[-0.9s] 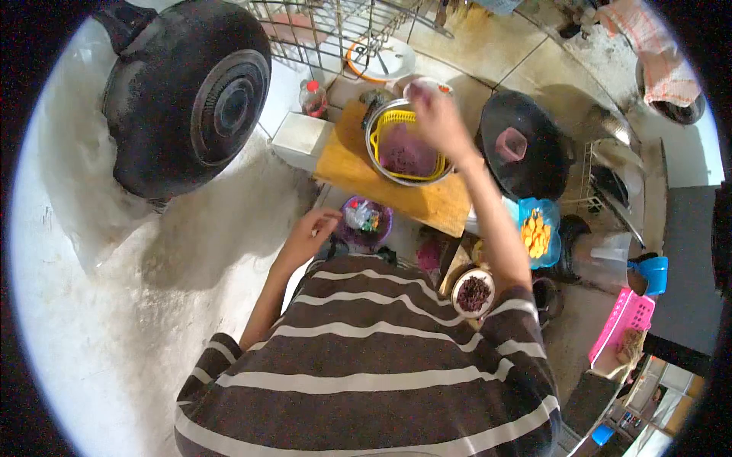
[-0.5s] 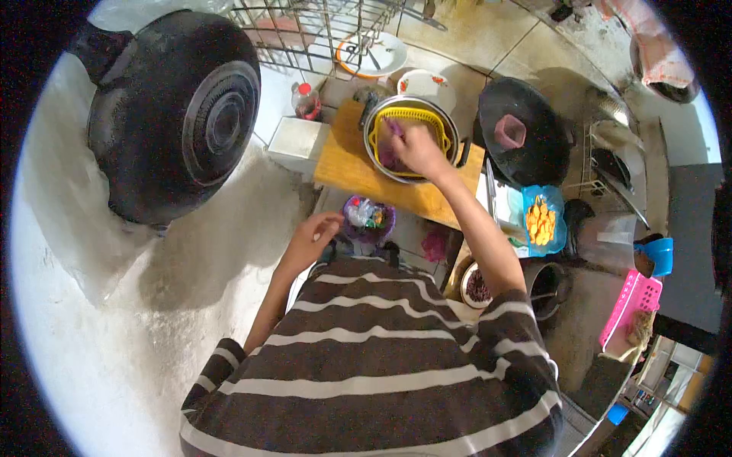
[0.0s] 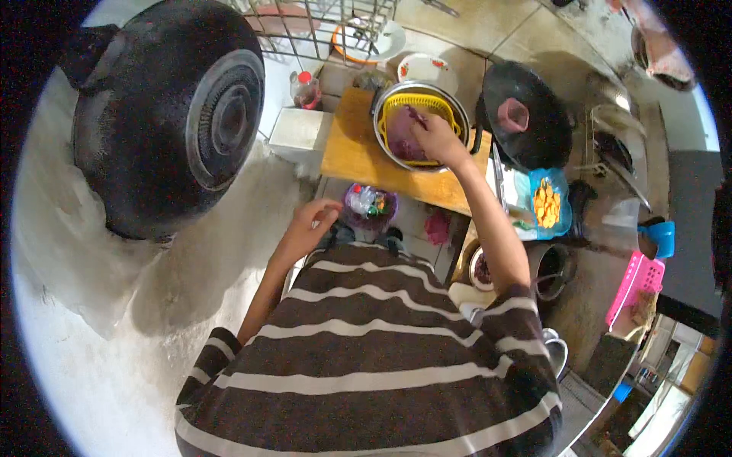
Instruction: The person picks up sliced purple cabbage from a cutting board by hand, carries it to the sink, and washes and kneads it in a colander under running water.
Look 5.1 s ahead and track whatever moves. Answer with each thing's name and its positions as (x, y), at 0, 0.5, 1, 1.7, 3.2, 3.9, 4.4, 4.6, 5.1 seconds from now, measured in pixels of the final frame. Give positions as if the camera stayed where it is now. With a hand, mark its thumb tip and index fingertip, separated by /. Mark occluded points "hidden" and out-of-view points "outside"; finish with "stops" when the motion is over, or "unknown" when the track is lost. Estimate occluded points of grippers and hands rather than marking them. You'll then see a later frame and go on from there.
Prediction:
handful of purple cabbage: (417, 118) (419, 120) (451, 84) (406, 129) (479, 417) (481, 433) (461, 126) (480, 56) (531, 63)
left hand: (336, 212)/(340, 208) (327, 201)/(331, 195) (322, 196)/(327, 192) (328, 199)/(330, 191) (468, 365)/(467, 362) (444, 344)/(442, 339) (342, 236)/(346, 236) (336, 230)/(341, 229) (337, 213)/(341, 212)
right hand: (414, 112)/(413, 104) (419, 108)/(421, 101) (451, 100)/(453, 93) (413, 121)/(414, 108) (479, 415)/(467, 418) (479, 430)/(465, 431) (464, 120)/(462, 117) (471, 75)/(466, 80) (539, 40)/(527, 54)

